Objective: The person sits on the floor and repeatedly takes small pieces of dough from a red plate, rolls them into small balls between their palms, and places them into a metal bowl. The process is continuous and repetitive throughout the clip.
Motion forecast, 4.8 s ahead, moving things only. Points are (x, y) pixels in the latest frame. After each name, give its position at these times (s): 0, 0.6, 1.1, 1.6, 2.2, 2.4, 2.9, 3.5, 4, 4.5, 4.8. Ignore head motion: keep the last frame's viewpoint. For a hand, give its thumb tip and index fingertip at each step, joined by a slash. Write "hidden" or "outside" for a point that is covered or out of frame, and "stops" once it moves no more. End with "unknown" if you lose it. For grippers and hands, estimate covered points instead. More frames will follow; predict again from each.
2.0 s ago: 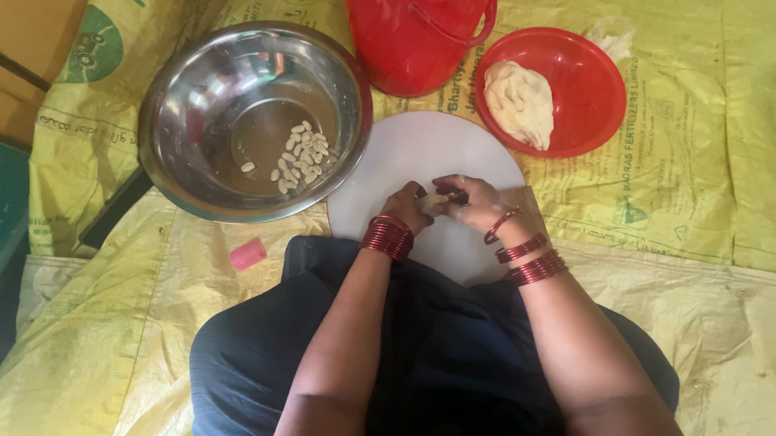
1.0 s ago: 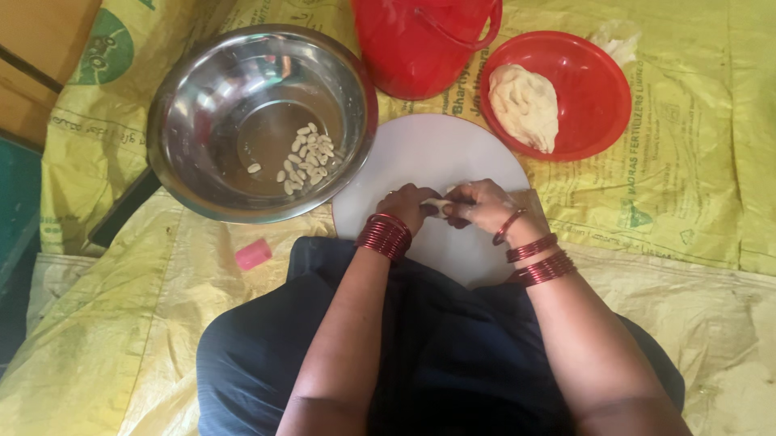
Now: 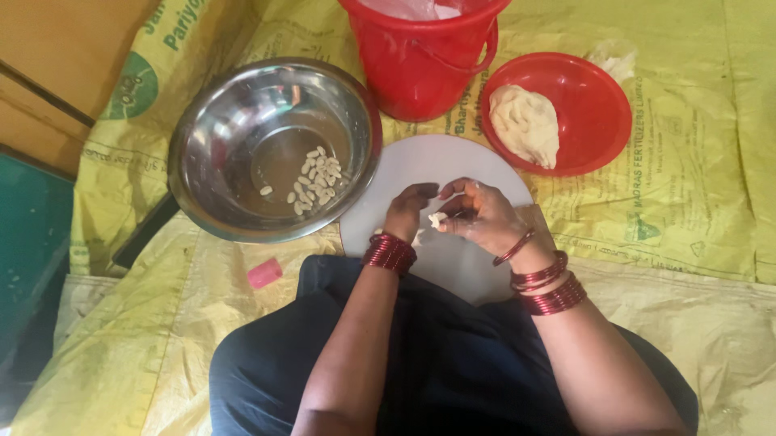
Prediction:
hand-sized strip of dough: (416, 236) (416, 236) (416, 236) (416, 236) (416, 236) (416, 236) (416, 236) (416, 236) (416, 236) (428, 227) (432, 223)
small dough ball: (436, 219) hidden hidden hidden (424, 210) (423, 213) (423, 221) (424, 219) (431, 216) hidden hidden
left hand: (421, 191)/(434, 184) (337, 165)/(406, 133) (346, 172)/(395, 149) (353, 175)/(404, 149) (363, 175)/(420, 151) (355, 175)/(412, 150) (360, 179)/(416, 155) (368, 179)/(425, 157) (369, 177)/(426, 155) (436, 193)/(419, 183) (417, 239)/(410, 226)
right hand: (440, 225)/(443, 205) (417, 260)/(399, 210) (438, 276)/(405, 219) (444, 278)/(412, 219) (450, 257)/(431, 195) (447, 274)/(415, 220) (453, 266)/(429, 211) (445, 255)/(426, 197) (433, 229)/(432, 194) (469, 194)/(481, 194) (493, 212)/(492, 202)

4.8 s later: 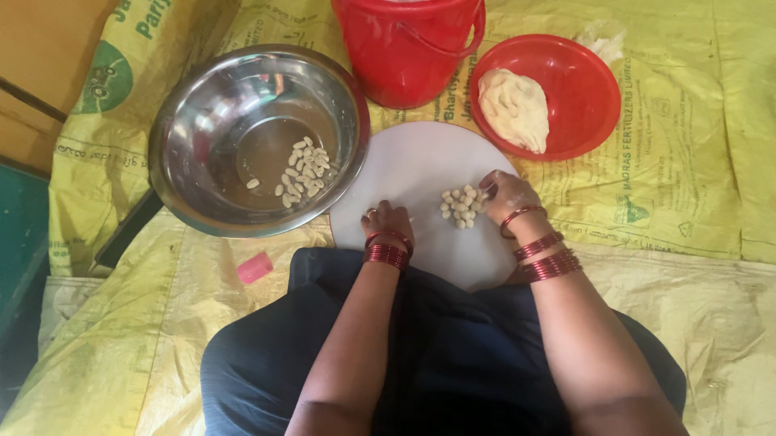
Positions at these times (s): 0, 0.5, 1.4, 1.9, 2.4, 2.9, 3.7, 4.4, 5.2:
hand-sized strip of dough: (409, 214) (428, 209) (431, 207) (425, 202) hidden hidden hidden hidden hidden
small dough ball: hidden hidden hidden hidden (434, 205) hidden hidden (411, 208) (415, 212)
left hand: (408, 229)/(401, 216) (437, 220)/(423, 206) (434, 196)/(430, 195) (438, 209)/(433, 196) (410, 205)/(416, 197) (335, 164)/(393, 136) (343, 171)/(394, 143) (350, 170)/(405, 142) (343, 170)/(399, 142)
right hand: (484, 199)/(483, 188) (477, 193)/(474, 187) (445, 206)/(446, 193) (445, 203)/(441, 200) (444, 202)/(437, 196) (400, 218)/(398, 199) (396, 267)/(398, 206) (404, 260)/(417, 194) (413, 257)/(421, 202)

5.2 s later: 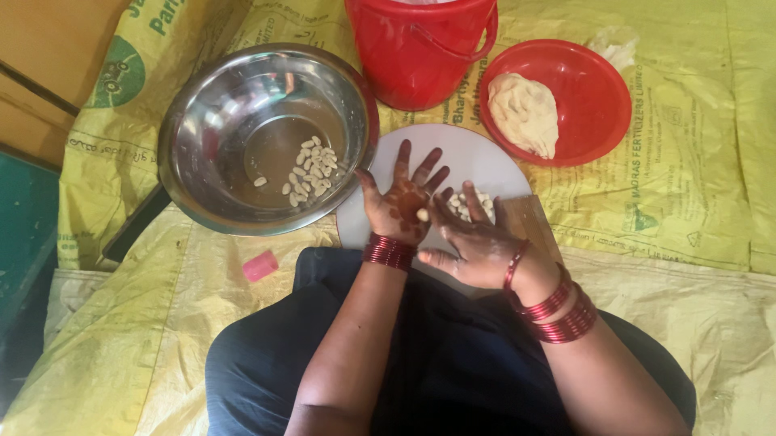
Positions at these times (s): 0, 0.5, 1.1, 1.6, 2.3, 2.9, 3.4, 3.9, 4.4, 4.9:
hand-sized strip of dough: hidden hidden hidden hidden (421, 224) (445, 207) (441, 205) (409, 211) (383, 224) (383, 224)
small dough ball: hidden hidden hidden hidden hidden hidden hidden (435, 235) (433, 210) (427, 209)
left hand: (352, 171)/(409, 144) (363, 173)/(418, 148) (357, 172)/(414, 146) (364, 173)/(414, 152) (413, 226)/(409, 216) (452, 218)/(449, 196) (446, 212)/(445, 202) (416, 215)/(416, 207) (405, 158)/(457, 156) (384, 160)/(449, 144)
right hand: (421, 260)/(429, 205) (423, 256)/(427, 201) (423, 273)/(415, 221) (422, 217)/(420, 177) (495, 201)/(493, 196) (454, 212)/(450, 199) (451, 213)/(449, 197) (458, 234)/(443, 225) (433, 213)/(433, 201) (457, 228)/(437, 167)

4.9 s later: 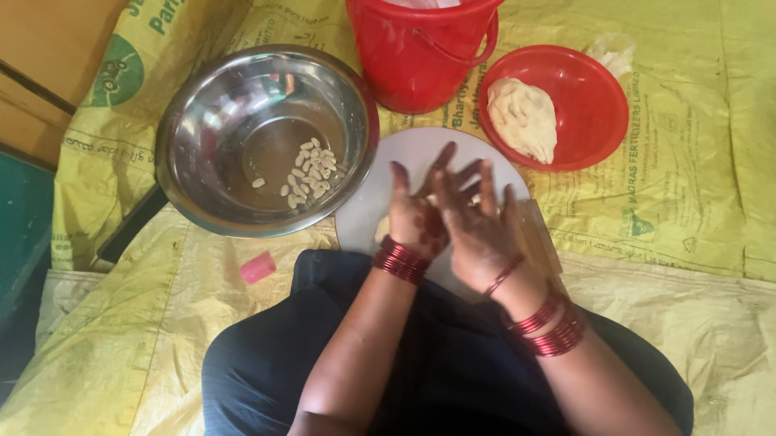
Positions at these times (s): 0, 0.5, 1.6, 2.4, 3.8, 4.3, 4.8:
small dough ball: (427, 211) (421, 211) (416, 220) (438, 200) (446, 195) (466, 171) (464, 187)
left hand: (385, 162)/(450, 146) (352, 164)/(418, 135) (344, 166)/(410, 130) (360, 164)/(427, 134) (413, 153)/(461, 157) (448, 185)/(466, 169) (449, 187)/(458, 189)
right hand: (458, 231)/(439, 169) (454, 257)/(434, 191) (448, 280)/(425, 211) (450, 261)/(442, 189) (450, 204)/(448, 190) (484, 181)/(480, 170) (457, 192)/(457, 175)

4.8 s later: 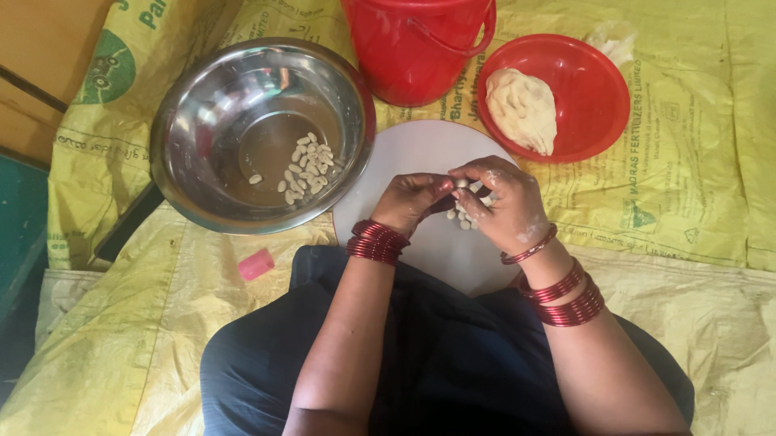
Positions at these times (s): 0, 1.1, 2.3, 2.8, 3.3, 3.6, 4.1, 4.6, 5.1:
hand-sized strip of dough: hidden hidden (432, 205) (424, 221) (425, 215) (426, 211) hidden hidden hidden
small dough ball: hidden hidden hidden hidden (421, 223) (421, 223) (421, 222) (418, 205) (437, 193)
left hand: (447, 183)/(457, 184) (405, 188)/(405, 188) (440, 223)/(423, 203) (419, 214)/(415, 208) (406, 219)/(400, 210) (428, 226)/(417, 209) (407, 231)/(393, 213) (384, 159)/(436, 162) (381, 163)/(441, 145)
right hand: (455, 188)/(455, 171) (480, 197)/(482, 183) (441, 208)/(440, 201) (440, 225)/(432, 222) (440, 227)/(420, 203) (433, 209)/(443, 201) (436, 209)/(420, 217) (422, 203)/(417, 197) (454, 223)/(446, 162)

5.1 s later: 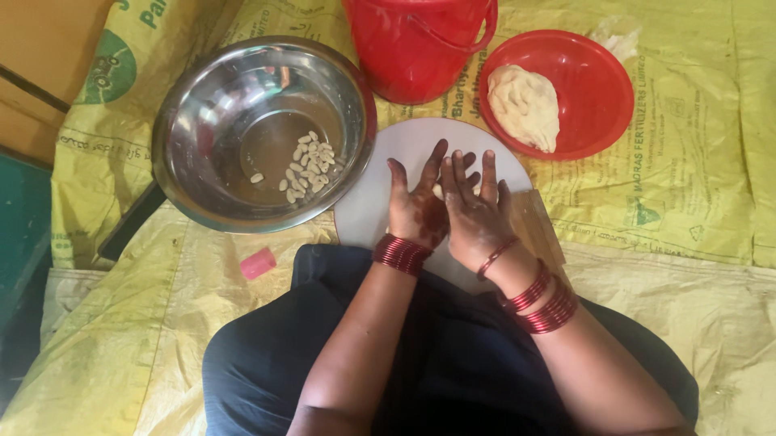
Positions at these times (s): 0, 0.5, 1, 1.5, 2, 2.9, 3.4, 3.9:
small dough ball: (438, 190) (431, 194) (429, 189) (433, 190) hidden hidden hidden (414, 199)
left hand: (381, 160)/(441, 141) (379, 163)/(440, 146) (364, 162)/(439, 140) (369, 164)/(446, 144) (368, 163)/(439, 140) (362, 162)/(425, 135) (354, 158)/(416, 134) (346, 160)/(409, 133)
right hand: (455, 221)/(446, 159) (453, 240)/(441, 175) (445, 239)/(436, 178) (451, 235)/(438, 169) (438, 244)/(422, 178) (433, 260)/(410, 194) (442, 264)/(413, 209) (446, 250)/(420, 194)

